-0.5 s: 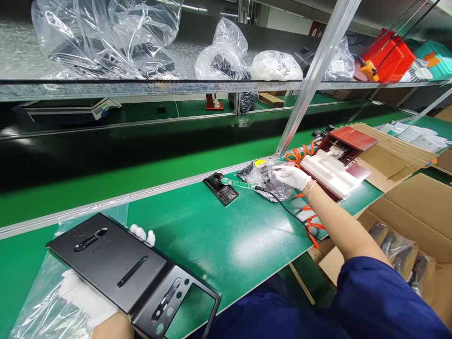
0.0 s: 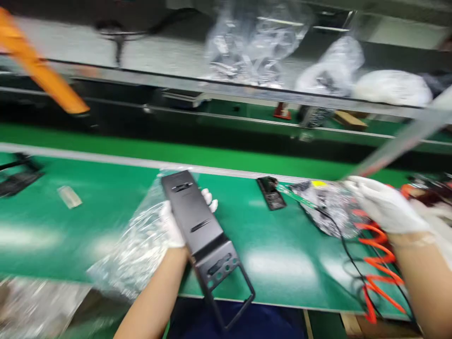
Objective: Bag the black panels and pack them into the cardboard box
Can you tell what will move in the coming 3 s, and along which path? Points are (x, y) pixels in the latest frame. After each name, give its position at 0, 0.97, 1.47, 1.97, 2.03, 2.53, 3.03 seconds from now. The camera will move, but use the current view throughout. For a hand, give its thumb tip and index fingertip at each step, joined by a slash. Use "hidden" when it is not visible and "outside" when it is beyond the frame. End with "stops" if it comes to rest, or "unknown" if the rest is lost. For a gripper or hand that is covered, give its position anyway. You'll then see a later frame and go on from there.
long black plastic panel: (205, 243) (198, 242) (202, 240) (195, 244) (196, 244) (199, 243) (194, 243)
left hand: (167, 199)/(195, 189) (155, 201)/(181, 187) (160, 202)/(180, 188) (158, 203)/(182, 188) (160, 203)/(182, 190) (161, 205)/(181, 193) (143, 205)/(177, 189)

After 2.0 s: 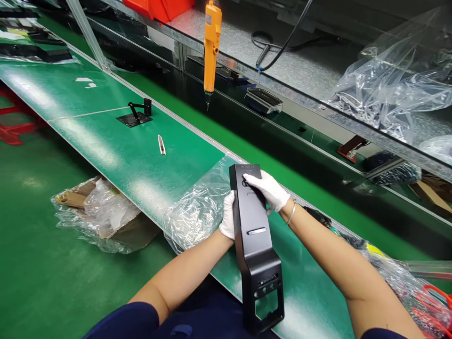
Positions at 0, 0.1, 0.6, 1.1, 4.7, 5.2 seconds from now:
long black plastic panel: (256, 245) (256, 245) (257, 246) (249, 240) hidden outside
right hand: (243, 175)/(242, 176) (241, 176)/(241, 177) (245, 178)/(244, 177) (281, 194)/(273, 181) unknown

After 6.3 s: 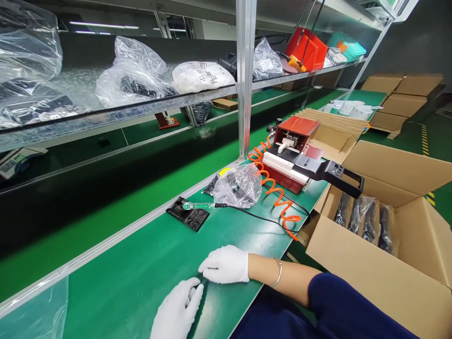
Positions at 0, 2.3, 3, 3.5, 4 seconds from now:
long black plastic panel: (316, 168) (170, 299) outside outside outside
left hand: (199, 285)/(201, 290) outside/(173, 314) outside outside outside

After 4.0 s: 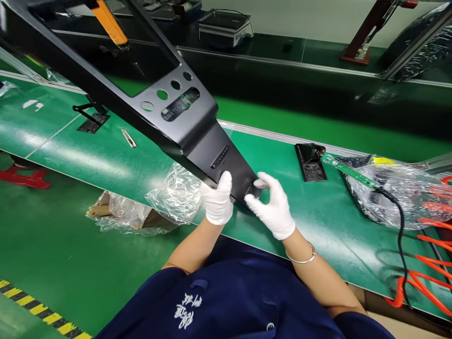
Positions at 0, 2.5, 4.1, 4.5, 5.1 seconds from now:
long black plastic panel: (192, 130) (226, 158) (265, 172) (224, 190) (245, 190)
left hand: (226, 169)/(220, 171) (215, 141)/(231, 152) (182, 176)/(175, 157) (96, 186)/(159, 182) (165, 170)/(167, 149)
right hand: (249, 193)/(259, 174) (233, 218)/(251, 228) (315, 166)/(321, 170) unknown

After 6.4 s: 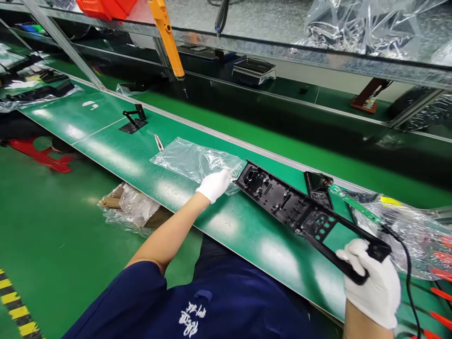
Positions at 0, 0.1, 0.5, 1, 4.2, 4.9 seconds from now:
long black plastic panel: (305, 217) (301, 218) (276, 207) (268, 201) outside outside
long clear plastic bag: (196, 162) (199, 160) (218, 175) (266, 201) outside outside
left hand: (229, 176)/(227, 178) (230, 175)/(228, 176) (256, 198)/(253, 203) (236, 196)/(233, 192) outside outside
right hand: (350, 249)/(358, 248) (349, 249)/(356, 245) (311, 227)/(319, 214) (297, 212)/(296, 211) outside outside

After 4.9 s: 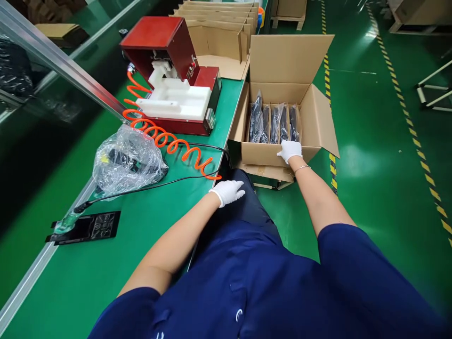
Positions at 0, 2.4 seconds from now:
left hand: (243, 193)/(242, 185) (248, 214)/(253, 205)
right hand: (276, 155)/(283, 148) (276, 190)/(272, 192)

